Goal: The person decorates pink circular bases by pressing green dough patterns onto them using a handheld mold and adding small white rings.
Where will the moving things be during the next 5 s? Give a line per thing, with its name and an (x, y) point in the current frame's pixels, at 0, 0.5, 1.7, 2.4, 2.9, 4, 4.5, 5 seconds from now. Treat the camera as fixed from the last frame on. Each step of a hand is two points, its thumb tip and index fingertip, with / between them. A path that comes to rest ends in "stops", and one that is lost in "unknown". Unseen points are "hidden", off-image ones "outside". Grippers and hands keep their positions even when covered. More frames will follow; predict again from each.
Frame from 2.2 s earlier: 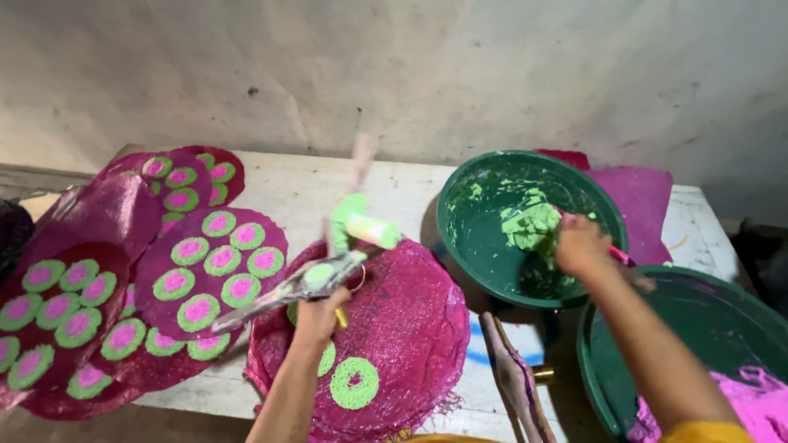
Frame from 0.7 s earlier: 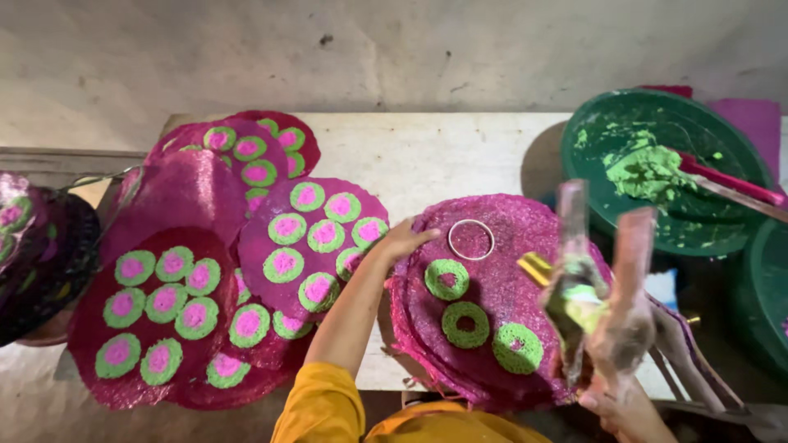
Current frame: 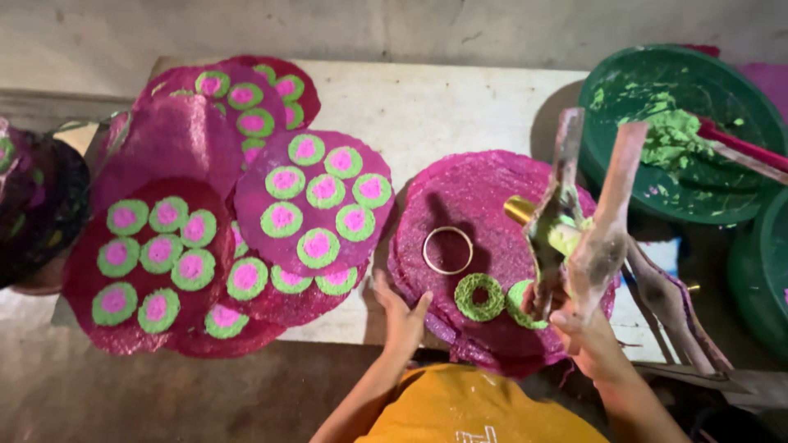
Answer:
wooden dough press with brass nozzle: (576, 244) (554, 247) (441, 234) (434, 226) (536, 230) (470, 207) (438, 191) (434, 187)
small white ring: (447, 250) (442, 258) (437, 235) stops
left hand: (429, 291)/(380, 268) (435, 292)/(436, 279) (341, 195)/(354, 192) (337, 180)/(358, 185) (430, 225)/(416, 192) (361, 136)/(407, 131) (339, 147)/(363, 156) (340, 141)/(361, 153)
right hand: (555, 317)/(539, 270) (543, 327)/(533, 270) (478, 230)/(502, 280) (470, 233)/(492, 269) (597, 232)/(581, 243) (514, 203)/(506, 246) (467, 186)/(493, 227) (462, 188)/(473, 214)

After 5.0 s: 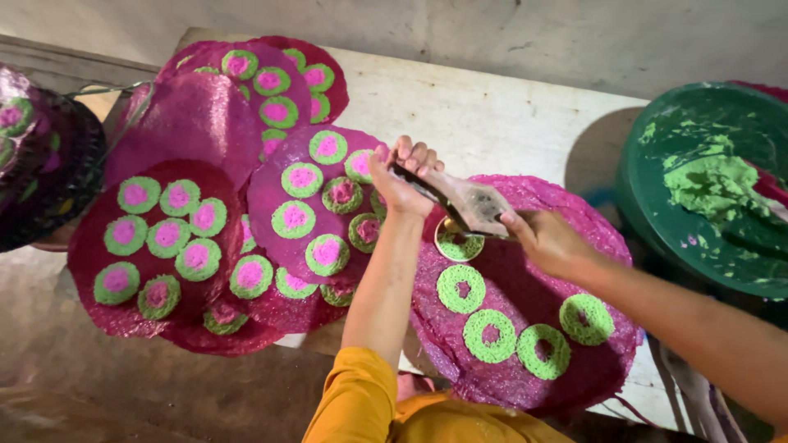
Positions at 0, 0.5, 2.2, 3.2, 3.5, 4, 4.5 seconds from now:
wooden dough press with brass nozzle: (474, 209) (554, 227) (617, 365) (625, 160) stops
pink plastic spatula: (770, 185) (770, 185) (770, 185) (762, 168) (787, 138) (730, 153) (772, 137)
lump of green dough: (712, 185) (712, 185) (712, 185) (712, 185) (712, 185) (713, 181) (727, 179)
left hand: (380, 146)/(401, 163) (466, 204)/(457, 185) (561, 361)/(563, 335) (642, 183)/(636, 182) stops
right hand: (504, 216)/(510, 241) (607, 249)/(596, 290) unknown

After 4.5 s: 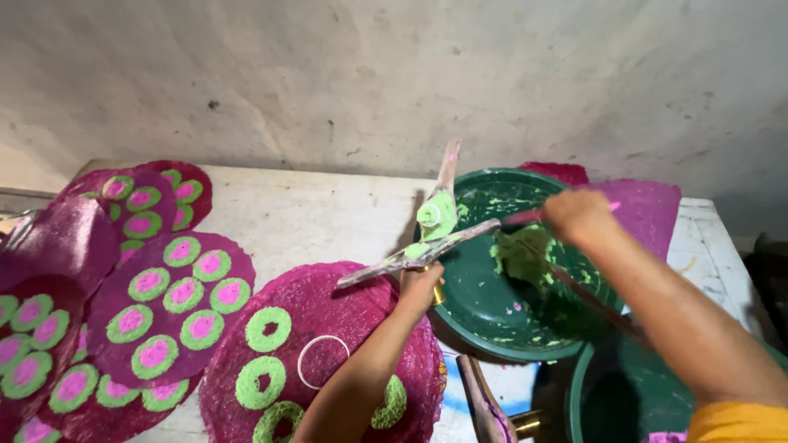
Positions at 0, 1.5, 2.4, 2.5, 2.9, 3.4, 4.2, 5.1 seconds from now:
wooden dough press with brass nozzle: (422, 249) (428, 250) (316, 350) (288, 386) (186, 348) (188, 328) (153, 372) (117, 384)
pink plastic spatula: (554, 213) (555, 234) stops
wooden-handled dough spatula: (593, 299) (519, 268) (365, 419) outside (209, 424) (232, 405) (173, 435) (178, 421)
lump of green dough: (523, 252) (514, 247) (500, 265) stops
left hand: (440, 265)/(440, 263) (445, 271)/(445, 269) (310, 369)/(332, 349) (272, 376)/(291, 355) (191, 343)/(181, 305) (200, 322)/(185, 290) (176, 388)/(172, 342) (135, 389)/(138, 336)
right hand: (556, 226)/(558, 224) (518, 267)/(521, 269) (338, 411)/(337, 387) (307, 439)/(293, 411) (238, 422)/(242, 394) (244, 408)/(255, 385) outside/(181, 413) (152, 430)/(154, 403)

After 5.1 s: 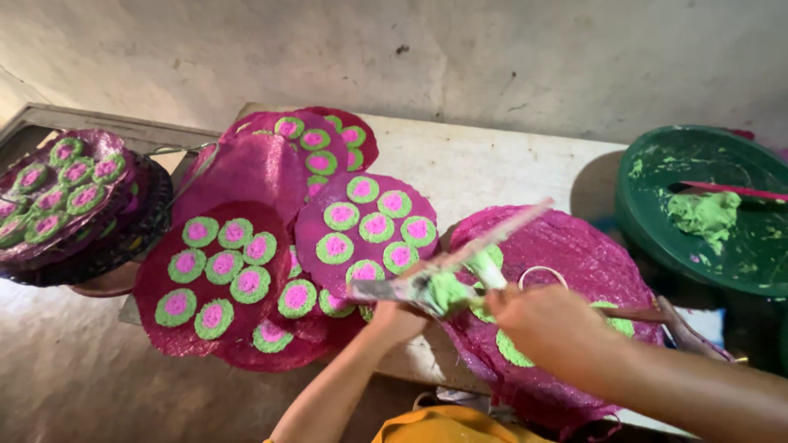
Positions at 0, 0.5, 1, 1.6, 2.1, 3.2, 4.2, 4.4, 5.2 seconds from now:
wooden dough press with brass nozzle: (431, 285) (441, 268) (437, 245) (496, 216) (586, 259) (652, 309) (605, 334) (611, 304) (560, 284)
wooden-handled dough spatula: (573, 309) (558, 287) (496, 286) (557, 307) (786, 261) stops
left hand: (448, 291)/(452, 243) (452, 277)/(456, 239) (448, 247)/(431, 215) (496, 221)/(473, 178) (603, 298)/(604, 283) (615, 328)/(614, 303) (498, 261)/(544, 229) (522, 259)/(536, 241) (467, 237)/(479, 239)
right hand: (518, 320)/(504, 299) (508, 292)/(496, 276) (507, 293)/(492, 257) (585, 308)/(579, 294) (748, 233)/(762, 201) (735, 380)/(649, 311) (659, 342)/(617, 377) (671, 316)/(641, 346) (603, 287)/(620, 334)

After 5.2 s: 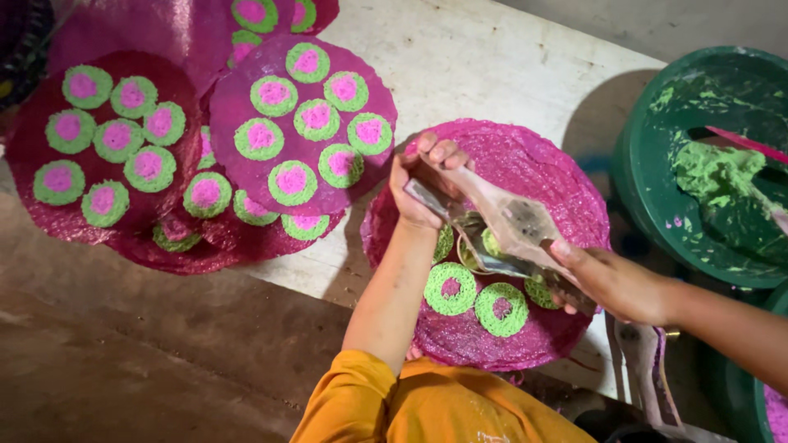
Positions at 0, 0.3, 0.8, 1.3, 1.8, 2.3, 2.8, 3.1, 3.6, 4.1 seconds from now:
wooden dough press with brass nozzle: (507, 231) (526, 225) (516, 234) (668, 284) (690, 292) (564, 238) (503, 168) (515, 174) (505, 168) (641, 193)
small white ring: (479, 251) (479, 251) (479, 251) (485, 247) (492, 199) (485, 196) stops
left hand: (409, 151)/(423, 157) (425, 136)/(446, 151) (428, 135)/(448, 155) (490, 280)/(502, 196) (499, 238)/(509, 166) (481, 164)/(501, 137) (394, 87)/(422, 105) (426, 100)/(439, 114) (421, 88)/(434, 103) (510, 206)/(485, 146)
right hand: (557, 244)/(557, 293) (568, 243)/(587, 291) (565, 253)/(566, 300) (747, 350)/(626, 316) (745, 362)/(620, 320) (628, 270)/(570, 279) (551, 180)/(561, 230) (556, 182)/(580, 227) (540, 184)/(553, 229) (691, 239)/(628, 251)

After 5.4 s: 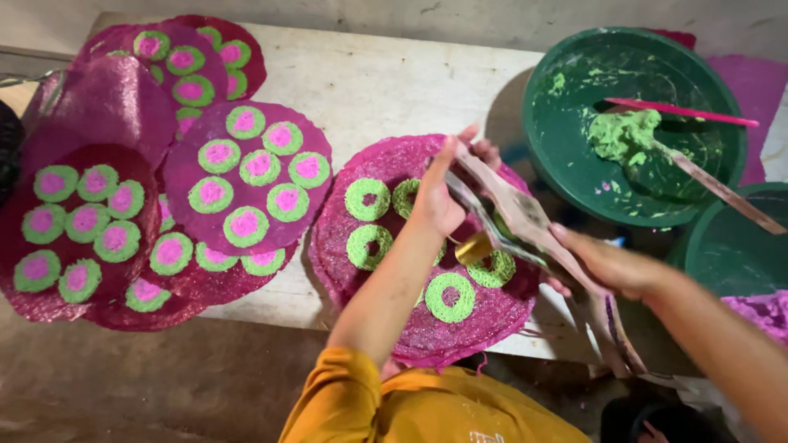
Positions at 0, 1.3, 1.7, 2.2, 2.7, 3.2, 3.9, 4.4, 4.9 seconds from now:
wooden dough press with brass nozzle: (515, 224) (494, 206) (589, 199) (656, 281) (671, 279) (682, 297) (580, 215) (558, 249) (577, 251)
small white ring: hidden (471, 226) (467, 218) (469, 221) (466, 183) (461, 172) (461, 172) (389, 249) (388, 247)
stack of round pink mesh mats: (425, 251) (425, 251) (425, 251) (425, 251) (425, 251) (433, 249) (447, 238) (452, 259) (448, 253)
left hand: (448, 140)/(470, 138) (425, 147)/(428, 167) (472, 235)/(466, 172) (467, 251)/(472, 184) (470, 220)/(464, 148) (422, 153)/(407, 128) (375, 295)/(371, 280) (392, 296)/(349, 235) (399, 285)/(368, 211)
right hand: (562, 226)/(551, 269) (527, 204)/(543, 236) (631, 231)/(597, 264) (681, 323)/(618, 320) (694, 324)/(627, 315) (702, 348)/(635, 332) (610, 261)/(553, 264) (584, 291)/(533, 290) (578, 312)/(546, 309)

